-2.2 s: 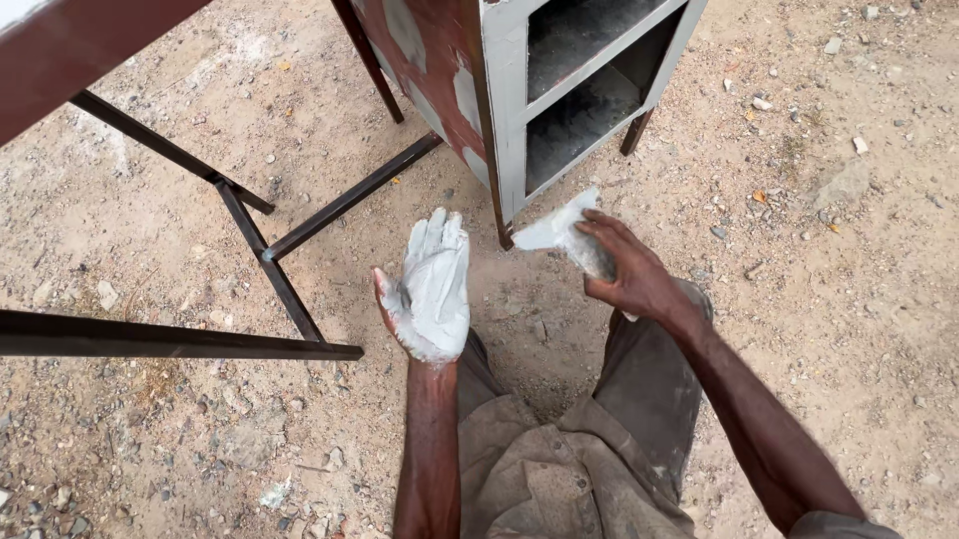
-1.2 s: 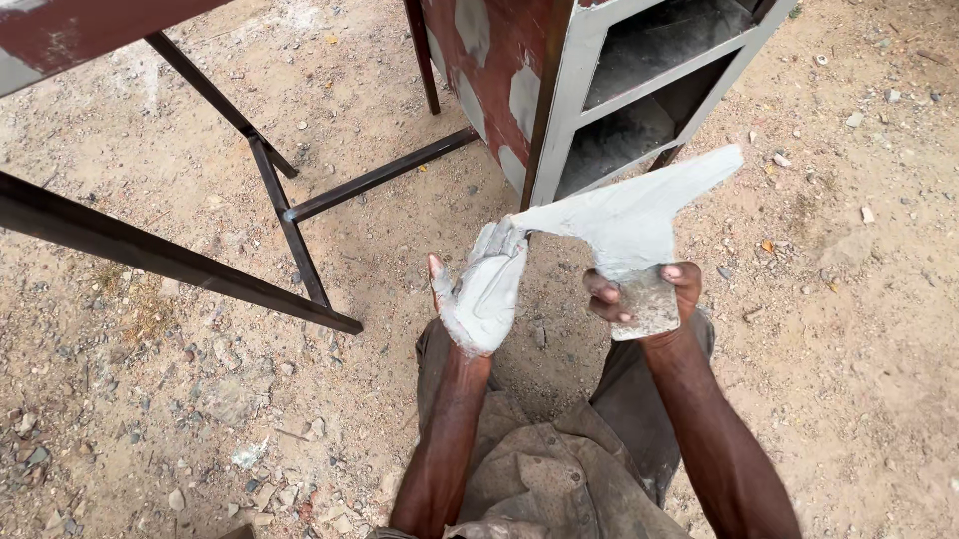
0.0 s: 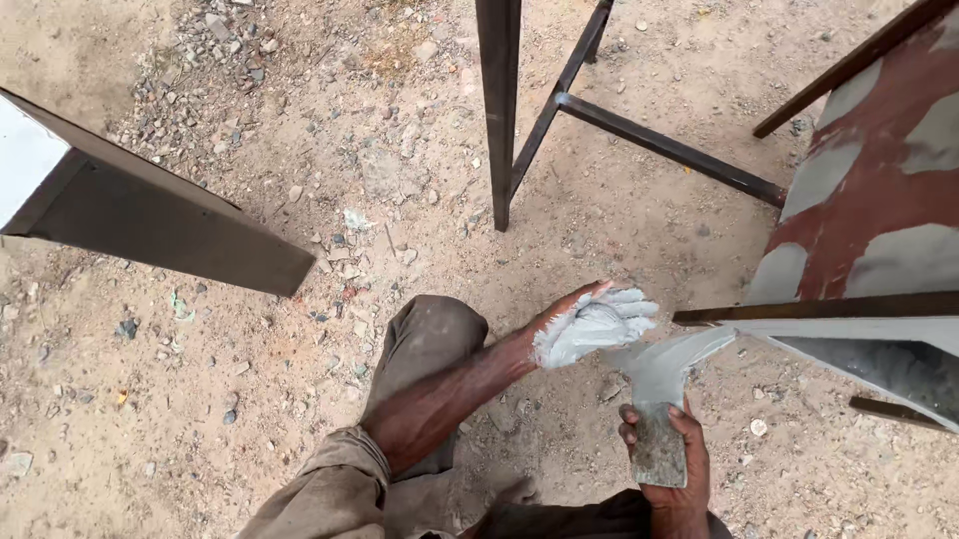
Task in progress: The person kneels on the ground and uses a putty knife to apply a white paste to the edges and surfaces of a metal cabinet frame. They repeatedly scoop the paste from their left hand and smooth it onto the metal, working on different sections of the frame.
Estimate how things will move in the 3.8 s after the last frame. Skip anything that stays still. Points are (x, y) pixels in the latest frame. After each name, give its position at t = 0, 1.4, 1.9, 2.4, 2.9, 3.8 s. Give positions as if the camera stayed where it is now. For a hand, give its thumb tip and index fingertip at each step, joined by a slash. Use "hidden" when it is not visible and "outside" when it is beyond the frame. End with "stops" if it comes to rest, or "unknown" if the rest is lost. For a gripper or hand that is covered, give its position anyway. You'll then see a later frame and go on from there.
wide metal putty knife: (659, 386) hidden hidden hidden outside outside

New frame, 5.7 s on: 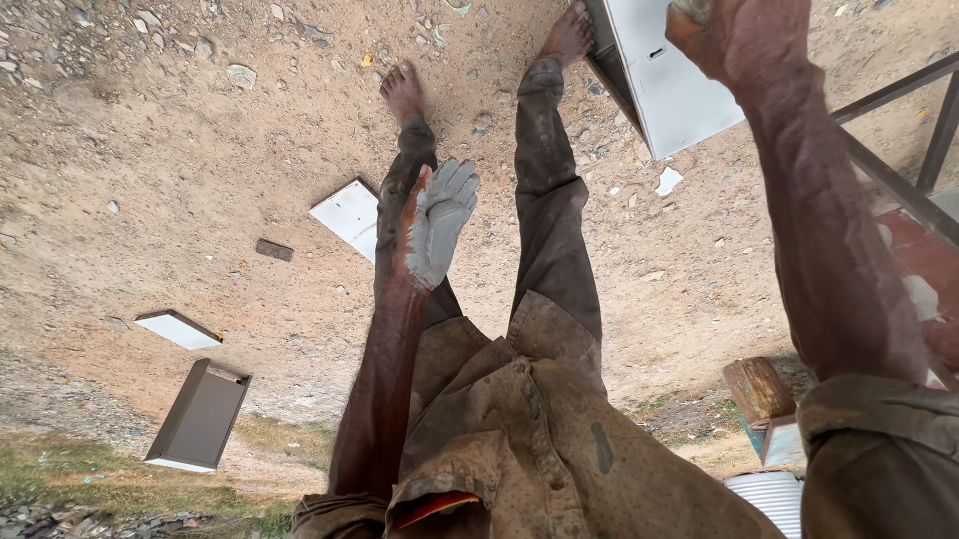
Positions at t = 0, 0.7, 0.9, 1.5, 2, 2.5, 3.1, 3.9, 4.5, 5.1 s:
wide metal putty knife: (689, 6) (583, 181) (578, 213) (675, 5) (665, 38) (705, 124) (726, 183) (562, 166) (636, 25) (637, 32)
left hand: (418, 181)/(449, 164) (542, 53)/(581, 26) (441, 21)/(557, 7) (426, 176)/(463, 162) (444, 155)/(478, 144) (464, 161)/(489, 157) (542, 136)/(573, 136) (476, 82)/(522, 89) (411, 138)/(423, 163) (438, 188)/(449, 192)
right hand: (682, 24)/(718, 0) (608, 257)/(604, 179) (596, 257)/(582, 183) (678, 13)/(698, 21) (676, 72)/(701, 9) (690, 171)/(724, 116) (703, 236)/(741, 182) (578, 234)/(579, 165) (644, 71)/outside (634, 41)/(659, 8)

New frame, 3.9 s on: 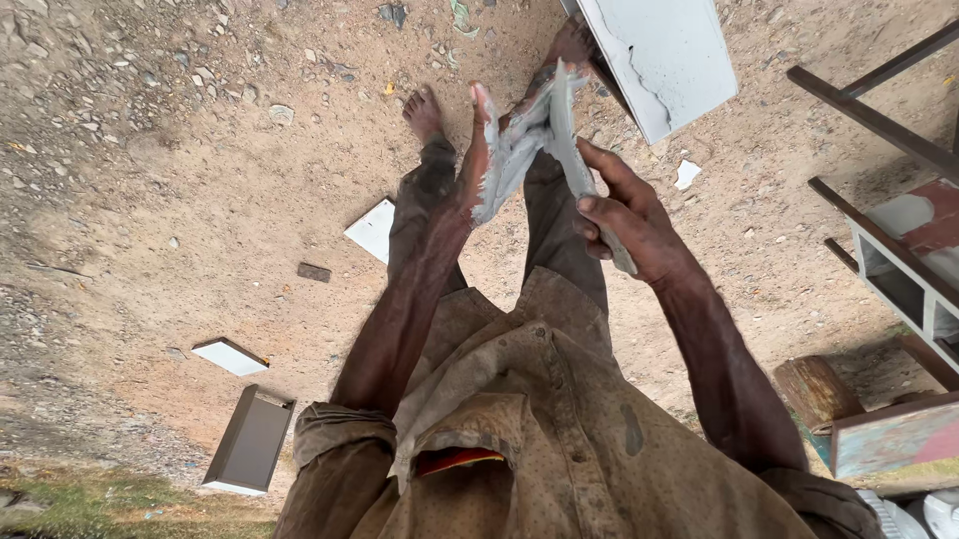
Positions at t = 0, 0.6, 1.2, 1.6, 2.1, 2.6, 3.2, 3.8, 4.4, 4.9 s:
wide metal putty knife: (569, 150) (625, 20) (630, 29) (641, 64) (669, 172) (595, 192) (575, 177) outside outside (653, 2)
left hand: (487, 85)/(529, 91) (433, 146)/(446, 171) (460, 191)/(471, 197) (459, 187)/(459, 195) (480, 182)/(496, 175) (531, 109)/(591, 88) (441, 28)/outside (418, 168)/(451, 159) (439, 164)/(469, 156) (438, 163)/(468, 155)
right hand: (589, 208)/(586, 149) (637, 59)/outside (628, 37)/(647, 4) (640, 125)/(655, 53) (656, 215)/(674, 169) (586, 256)/(606, 193) (602, 220)/(585, 149) (679, 10)/outside (669, 47)/outside (663, 20)/outside

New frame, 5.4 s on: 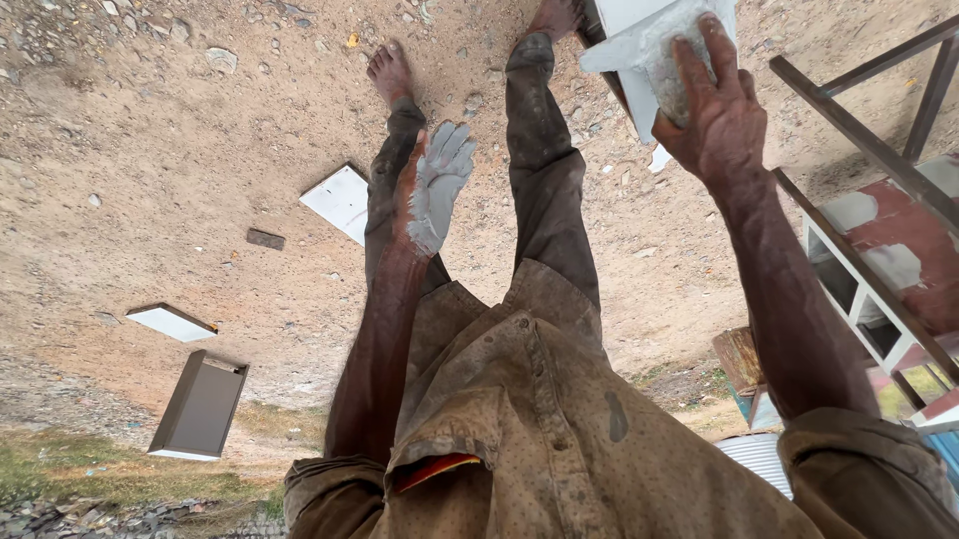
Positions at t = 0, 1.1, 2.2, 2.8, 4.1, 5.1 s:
wide metal putty knife: (664, 45) (669, 186) outside (694, 136) outside (585, 187)
left hand: (416, 139)/(446, 127) (557, 123)/(586, 120) (345, 170)/(396, 121) (431, 76)/(532, 26) (369, 137)/(426, 108) (503, 113)/(575, 93)
right hand: (654, 109)/(689, 41) (645, 248)/(685, 192) (629, 36)/outside (720, 200)/(687, 125) (684, 75)/outside (589, 267)/(609, 199)

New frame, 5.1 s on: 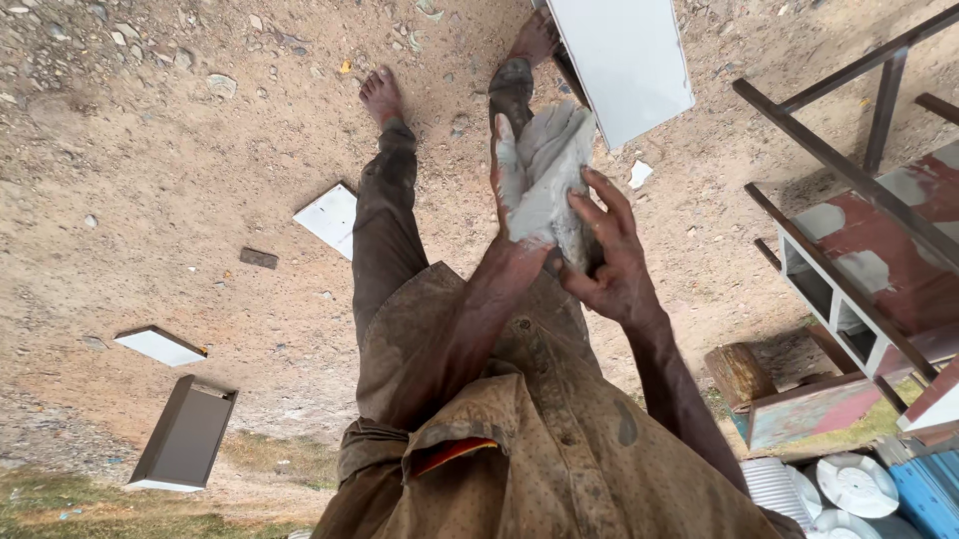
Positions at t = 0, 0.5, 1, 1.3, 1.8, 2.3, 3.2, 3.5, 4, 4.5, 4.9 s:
wide metal putty knife: (562, 192) (621, 37) (610, 3) (648, 107) (701, 32) outside (502, 223) (560, 121) (654, 64) (697, 197) (645, 220)
left hand: (487, 127)/(553, 110) (387, 114)/(450, 75) (361, 178)/(410, 147) (375, 176)/(424, 141) (388, 148)/(434, 124) (364, 176)/(405, 143) (411, 150)/(486, 115) (307, 109)/(402, 42) (318, 165)/(382, 130) (399, 129)/(485, 97) (228, 138)/(348, 73)
right hand: (569, 266)/(584, 201) (628, 106)/(648, 34) (608, 23)/outside (650, 165)/(656, 101) (705, 104)/(707, 33) outside (529, 281)/(526, 226) (570, 181)/(569, 115) (618, 104)/(656, 55) (698, 260)/(672, 202) (666, 270)/(639, 232)

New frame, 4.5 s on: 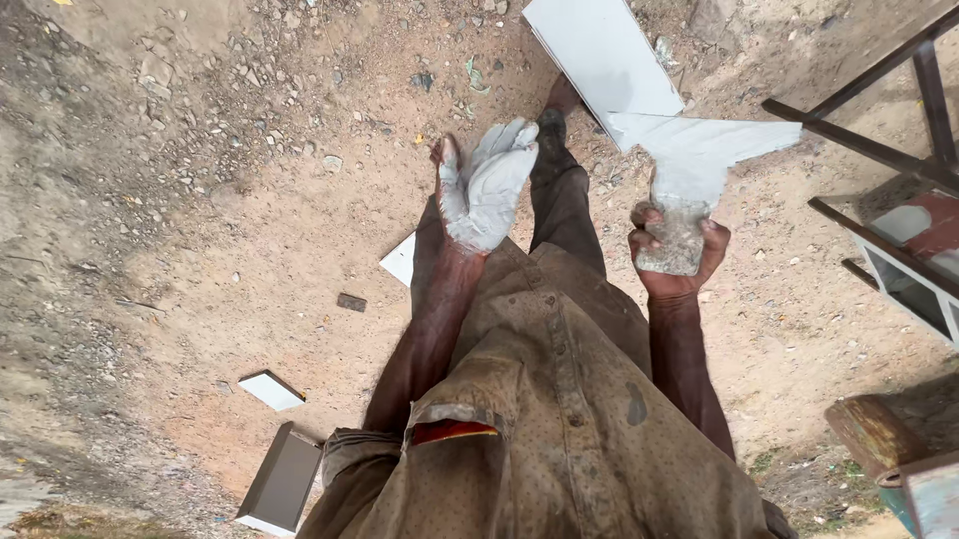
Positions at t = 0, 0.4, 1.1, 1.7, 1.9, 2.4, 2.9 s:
wide metal putty knife: (689, 172) (646, 197) (508, 196) (463, 314) (489, 349) (416, 435) (491, 411)
left hand: (440, 145)/(502, 119) (333, 151)/(403, 106) (296, 177)/(369, 128) (396, 238)/(407, 124) (292, 379)/(272, 273) (387, 469)/(368, 429) (489, 451)/(459, 420)
right hand: (700, 224)/(671, 182) (673, 237)/(645, 209) (524, 244)/(522, 183) (550, 350)/(474, 339) (574, 375)/(510, 370) (455, 456)/(446, 424) (521, 410)/(487, 414)

